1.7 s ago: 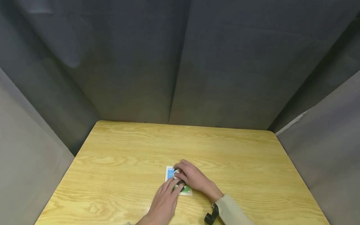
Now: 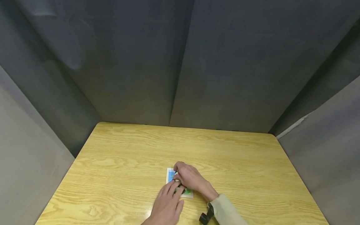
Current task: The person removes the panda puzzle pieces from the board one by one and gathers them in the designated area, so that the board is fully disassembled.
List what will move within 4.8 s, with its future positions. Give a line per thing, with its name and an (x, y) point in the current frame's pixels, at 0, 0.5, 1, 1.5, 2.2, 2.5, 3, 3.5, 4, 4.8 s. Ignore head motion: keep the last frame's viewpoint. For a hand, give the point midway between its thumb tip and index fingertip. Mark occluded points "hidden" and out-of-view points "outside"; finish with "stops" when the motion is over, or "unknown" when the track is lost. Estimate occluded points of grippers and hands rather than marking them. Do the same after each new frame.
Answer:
blue sky corner puzzle piece: (172, 174) (172, 174) (172, 174) (172, 174) (172, 172) (172, 172) (172, 171) (182, 166) (197, 159) (200, 155)
right hand: (179, 171) (178, 172) (179, 171) (178, 172) (178, 171) (178, 171) (179, 170) (189, 165) (203, 158) (206, 155)

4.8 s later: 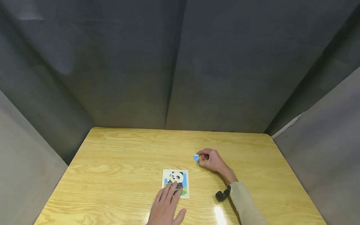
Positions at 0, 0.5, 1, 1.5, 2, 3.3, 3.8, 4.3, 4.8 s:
right hand: (203, 157) (203, 156) (200, 159) (190, 170) (185, 174) (182, 174) (177, 174) stops

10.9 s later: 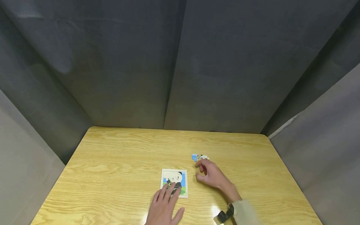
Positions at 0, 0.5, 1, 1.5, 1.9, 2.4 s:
right hand: (201, 169) (188, 176) (187, 176) (185, 176) stops

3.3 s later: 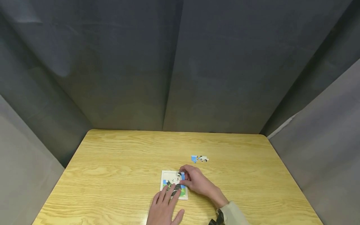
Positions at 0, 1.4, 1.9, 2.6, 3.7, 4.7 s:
panda ear and sky puzzle piece: (182, 176) (185, 174) (196, 169) (213, 159) stops
right hand: (185, 175) (190, 173) (201, 168) (218, 159) (218, 157) (180, 176)

